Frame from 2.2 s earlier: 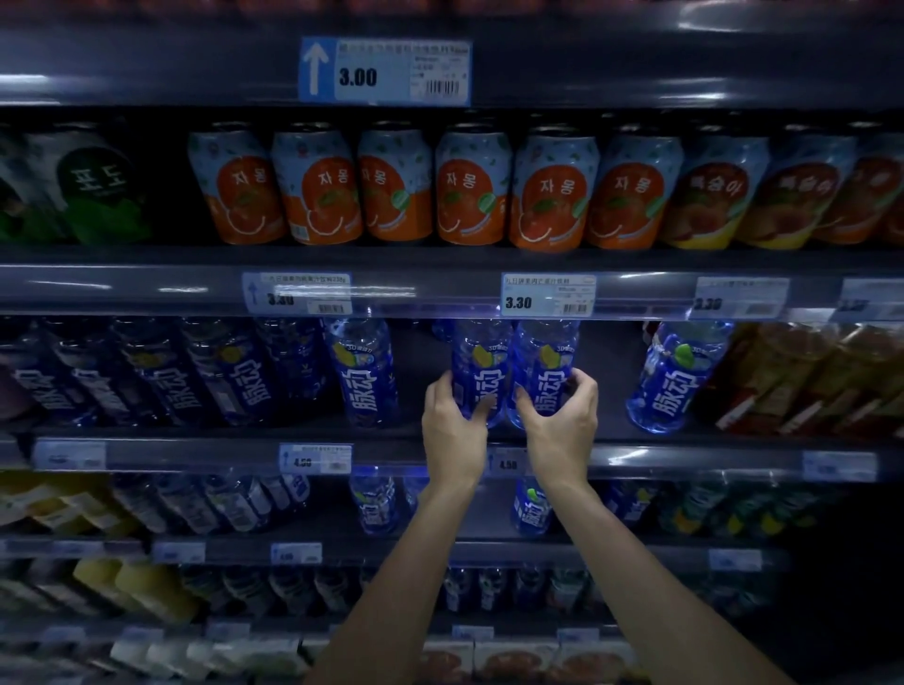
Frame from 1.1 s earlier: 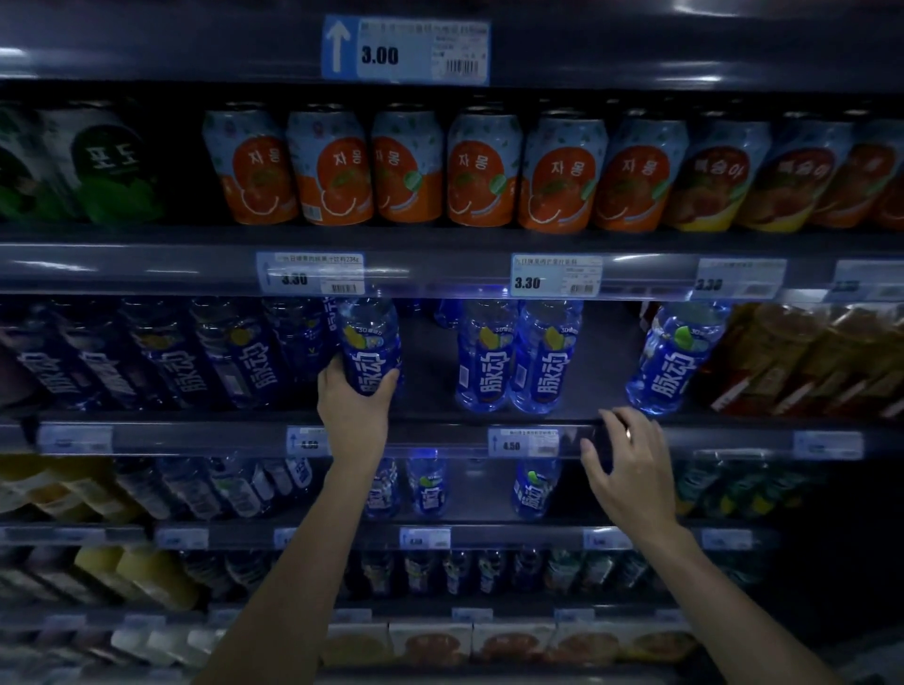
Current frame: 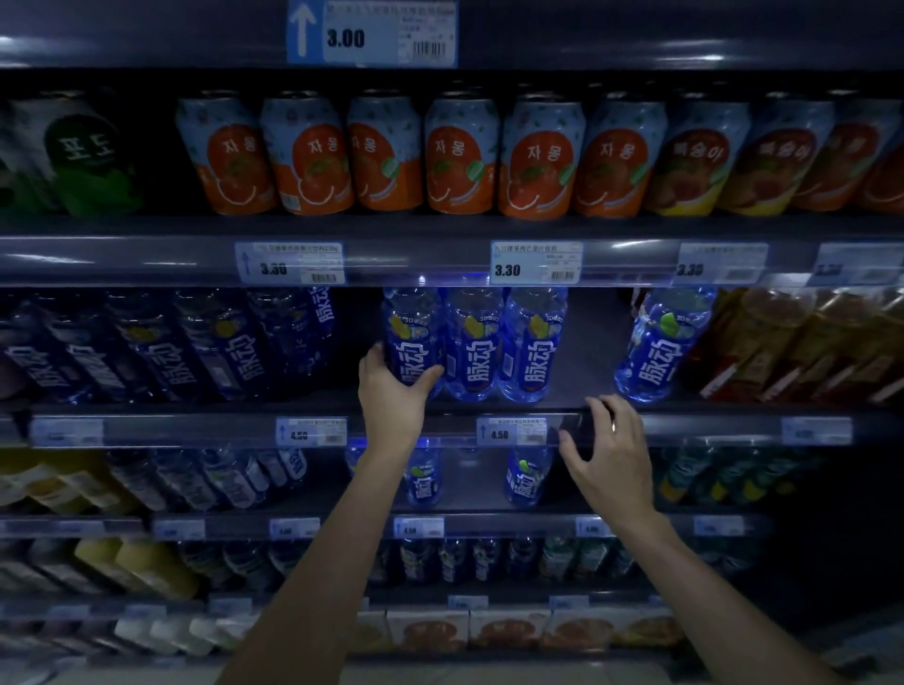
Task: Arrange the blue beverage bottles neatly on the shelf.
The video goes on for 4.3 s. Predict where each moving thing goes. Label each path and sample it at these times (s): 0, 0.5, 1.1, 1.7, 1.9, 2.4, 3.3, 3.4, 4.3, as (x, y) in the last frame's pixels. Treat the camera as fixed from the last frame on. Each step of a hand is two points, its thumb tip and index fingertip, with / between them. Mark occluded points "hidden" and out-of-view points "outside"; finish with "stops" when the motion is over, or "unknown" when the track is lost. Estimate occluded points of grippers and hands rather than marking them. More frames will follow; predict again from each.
blue drink bottle with green lime label: (662, 343) (665, 341) (661, 338) (655, 347) (643, 351) (485, 506) (475, 458) (474, 458) (466, 461)
left hand: (439, 364)/(383, 342) (556, 429)/(516, 397) (604, 429)/(567, 398) (572, 442)/(537, 402) (530, 453)/(493, 412) (413, 532)/(388, 498) (378, 492)/(346, 472) (378, 488)/(349, 469) (380, 484)/(355, 467)
right hand: (565, 436)/(591, 406) (625, 383)/(677, 370) (633, 351)/(687, 338) (622, 377)/(675, 349) (616, 384)/(666, 350) (463, 552)/(501, 501) (454, 476)/(486, 459) (453, 479)/(485, 459) (407, 487)/(444, 467)

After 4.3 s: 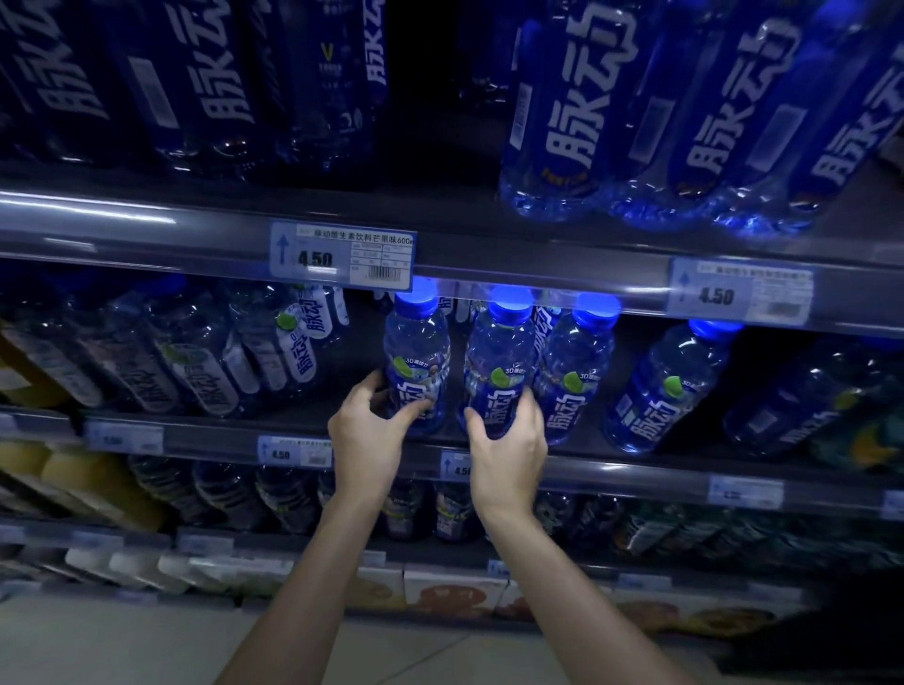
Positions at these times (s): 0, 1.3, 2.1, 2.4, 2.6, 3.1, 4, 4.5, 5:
blue drink bottle with green lime label: (417, 359) (445, 367) stops
blue drink bottle with green lime label: (668, 386) (669, 385) (643, 382) (634, 380) (636, 380) (626, 381) stops
blue drink bottle with yellow fruit label: (798, 400) (798, 400) (798, 400) (798, 400) (798, 400) (798, 400) (795, 396) (839, 441) outside
left hand: (429, 397)/(391, 370) (538, 466)/(510, 436) (545, 471)/(516, 448) (546, 472)/(517, 443) (544, 472)/(518, 440) (683, 494)/(657, 449) (727, 469)/(683, 471) (732, 499)/(679, 462) (878, 461)/(783, 383)
right hand: (471, 406)/(526, 383) (637, 418)/(691, 409) (615, 417)/(660, 395) (606, 418)/(649, 392) (606, 420)/(652, 393) (734, 428)/(791, 415) (761, 410)/(814, 402) (799, 468)/(855, 445) outside

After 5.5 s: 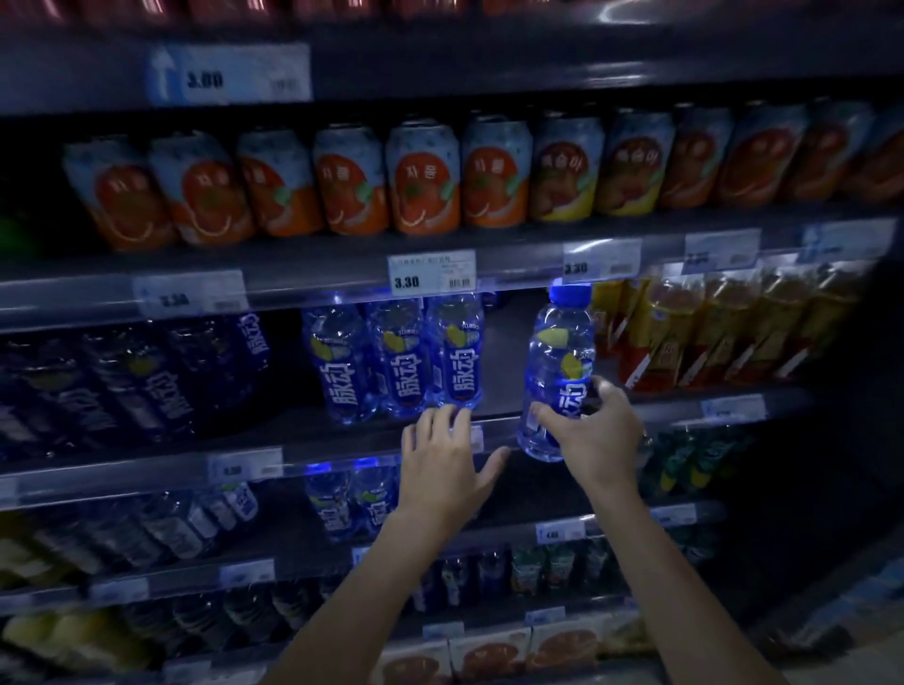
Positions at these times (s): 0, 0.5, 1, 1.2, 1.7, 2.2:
blue drink bottle with yellow fruit label: (559, 374) (536, 344) (516, 347) stops
left hand: (503, 446)/(465, 409) (482, 445)/(449, 413) stops
right hand: (534, 402)/(569, 381) (513, 359)/(544, 342) (495, 358)/(531, 337) stops

